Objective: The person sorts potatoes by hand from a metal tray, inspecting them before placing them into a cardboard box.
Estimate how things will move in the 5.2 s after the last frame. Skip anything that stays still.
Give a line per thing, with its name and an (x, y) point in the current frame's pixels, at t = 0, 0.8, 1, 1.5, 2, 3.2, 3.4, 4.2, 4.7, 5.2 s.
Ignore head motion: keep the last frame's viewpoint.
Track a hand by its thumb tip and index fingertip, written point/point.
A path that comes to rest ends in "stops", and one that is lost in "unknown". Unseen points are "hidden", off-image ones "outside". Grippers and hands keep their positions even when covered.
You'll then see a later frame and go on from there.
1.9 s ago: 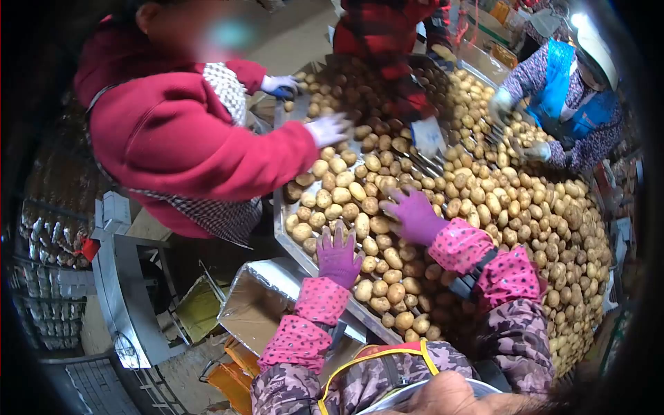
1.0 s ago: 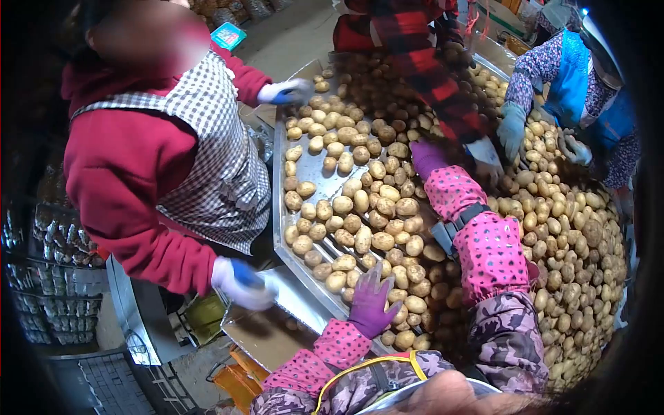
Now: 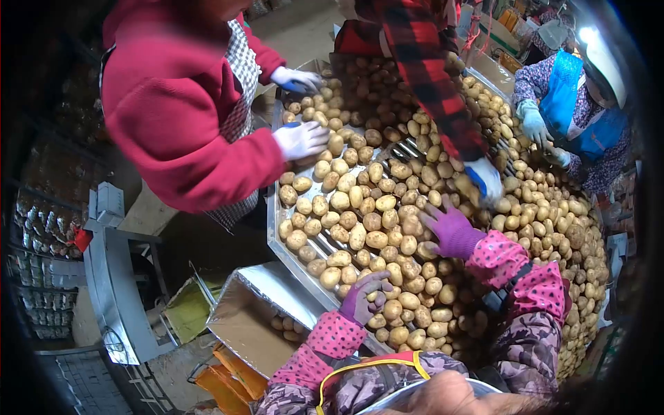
yellow potato: hidden hidden hidden (378, 265) (381, 312) hidden hidden hidden hidden hidden
yellow potato: hidden hidden hidden hidden (438, 167) (288, 361) hidden hidden hidden hidden
left hand: (380, 287)/(388, 277) (381, 287)/(389, 275) (379, 286)/(388, 274) (366, 259)/(380, 250) (371, 305)/(387, 291) (271, 358)/(280, 354) (279, 352)/(289, 347) (390, 296)/(393, 291) (384, 288)/(389, 288) (267, 349)/(274, 348)
right hand: (427, 238)/(421, 210) (393, 158)/(396, 152) (369, 150)/(362, 136) (405, 206)/(402, 189) (439, 172)/(443, 158) (305, 354)/(302, 352) (393, 277)/(397, 259) (494, 169)/(493, 160) (475, 208)/(477, 193) (476, 209)/(478, 191)

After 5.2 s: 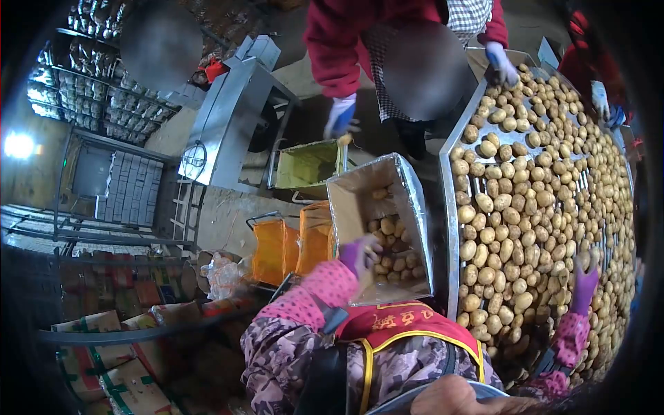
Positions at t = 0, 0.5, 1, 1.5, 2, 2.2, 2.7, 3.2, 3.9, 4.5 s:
yellow potato: hidden (454, 271) (457, 273) (443, 285) (435, 276) (444, 281) (446, 290) (446, 283) (380, 277) hidden
oval potato: hidden (468, 284) (475, 282) (462, 272) (458, 281) (464, 285) (465, 296) (460, 298) (403, 279) hidden
oblong potato: hidden hidden hidden hidden (452, 255) (462, 261) (466, 272) (463, 262) (387, 251) hidden
round potato: hidden hidden hidden hidden hidden hidden hidden (472, 281) (426, 259) hidden
left hand: (367, 234)/(373, 237) (462, 256)/(478, 264) (471, 252)/(487, 265) (443, 269)/(470, 257) (447, 246)/(469, 258) (453, 256)/(474, 261) (460, 268)/(474, 275) (462, 263)/(480, 272) (378, 248)/(402, 247) (391, 252)/(396, 258)
right hand: (578, 259)/(587, 247) (474, 287)/(490, 262) (525, 250)/(532, 231) (496, 206)/(493, 190) (477, 271)/(486, 247) (501, 252)/(514, 228) (530, 287)/(539, 272) (481, 296)/(484, 280) (432, 265)/(430, 249) (472, 285)/(479, 278)

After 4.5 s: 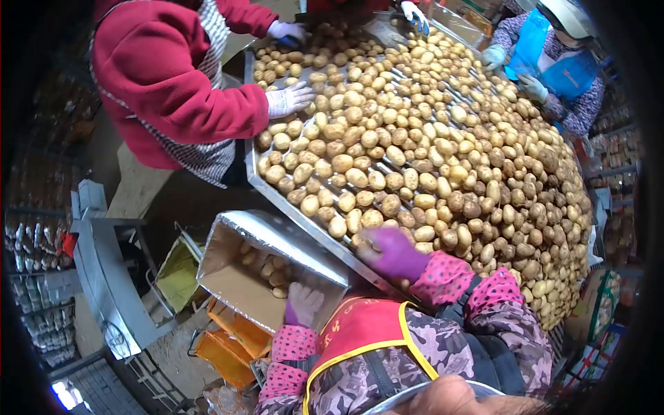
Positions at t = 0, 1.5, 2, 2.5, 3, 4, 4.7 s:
left hand: (289, 284)/(301, 282) (375, 187)/(376, 159) (415, 184)/(415, 155) (359, 195)/(347, 172) (424, 177)/(429, 150) (359, 213)/(355, 184) (358, 217)/(351, 194)
right hand: (363, 254)/(364, 243) (429, 242)/(421, 213) (495, 156)/(516, 128) (417, 199)/(412, 160) (443, 221)/(441, 199) (395, 225)/(380, 193) (416, 97)/(414, 86)

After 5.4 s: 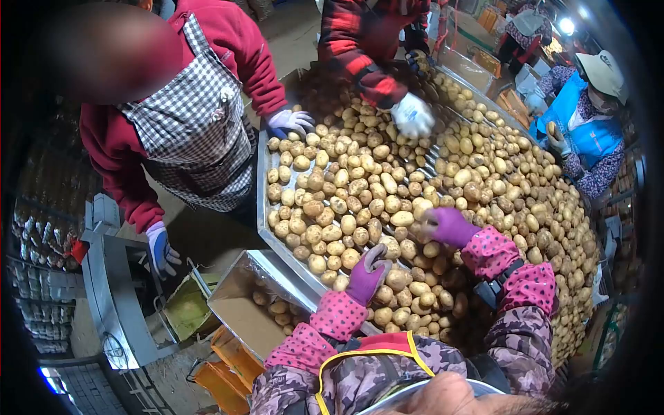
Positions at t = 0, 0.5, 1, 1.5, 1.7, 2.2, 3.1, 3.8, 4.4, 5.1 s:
pale potato: hidden (397, 226) (380, 269) (376, 295) (366, 294) (352, 305) (326, 338) (283, 369) hidden hidden
pale oblong potato: hidden hidden hidden (382, 267) (364, 266) (346, 277) (315, 314) (268, 351) (244, 322) hidden
brown potato: hidden hidden hidden (445, 186) (411, 236) (391, 263) (347, 315) (286, 325) (257, 322) hidden
long potato: hidden hidden hidden hidden hidden hidden (347, 294) (278, 338) hidden hidden
left hand: (388, 264)/(381, 245) (365, 257)/(372, 245) (368, 239)/(391, 244) (370, 265)/(389, 267) (351, 266)/(376, 257) (333, 273)/(358, 261) (319, 320)/(326, 295) (258, 354)/(267, 343) (247, 326)/(247, 314) (326, 325)/(325, 318)
right hand: (424, 229)/(423, 217) (412, 230)/(411, 210) (429, 208)/(433, 194) (440, 198)/(446, 179) (413, 239)/(416, 217) (381, 186)/(386, 179) (358, 314)/(346, 293) (290, 317)/(277, 324) (259, 325)/(256, 317) (387, 291)/(386, 261)

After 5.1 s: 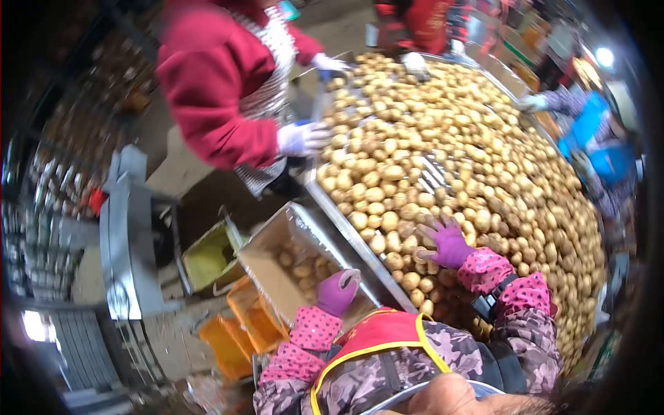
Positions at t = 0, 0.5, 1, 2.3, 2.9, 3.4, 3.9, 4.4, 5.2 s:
handful of small potatoes: hidden hidden hidden (387, 235) (381, 226) (378, 225) (383, 218) (382, 240) (379, 250)
left hand: (358, 280)/(358, 274) (401, 239)/(399, 212) (400, 236)/(396, 213) (389, 224)/(397, 221) (373, 209)/(382, 209) (366, 212)/(380, 218) (367, 215)/(379, 196) (375, 227)/(395, 214) (366, 236)/(386, 229)
right hand: (421, 255)/(423, 227) (443, 153)/(440, 146) (436, 142)/(435, 141) (427, 174)/(428, 160) (383, 162)/(381, 158) (358, 146)/(356, 141) (416, 130)/(414, 124) (421, 141)/(424, 137) (408, 186)/(401, 171)

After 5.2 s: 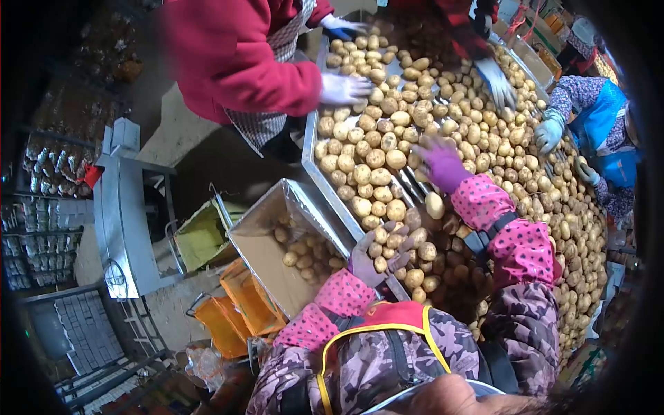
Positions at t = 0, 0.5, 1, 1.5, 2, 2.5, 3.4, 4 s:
handful of small potatoes: (384, 248) (376, 248) (397, 238) (399, 244) stops
left hand: (370, 230)/(393, 223) (365, 231)/(384, 222) (379, 223)/(403, 216) (381, 227)/(409, 223) (380, 224)/(408, 225) (384, 225)/(414, 229) stops
right hand: (421, 173)/(414, 155) (394, 202)/(395, 193) (437, 194)/(443, 162) (415, 163)/(421, 128) (485, 129)/(487, 125) (445, 176)/(441, 166) (491, 156)/(496, 154) (474, 137)/(478, 140)

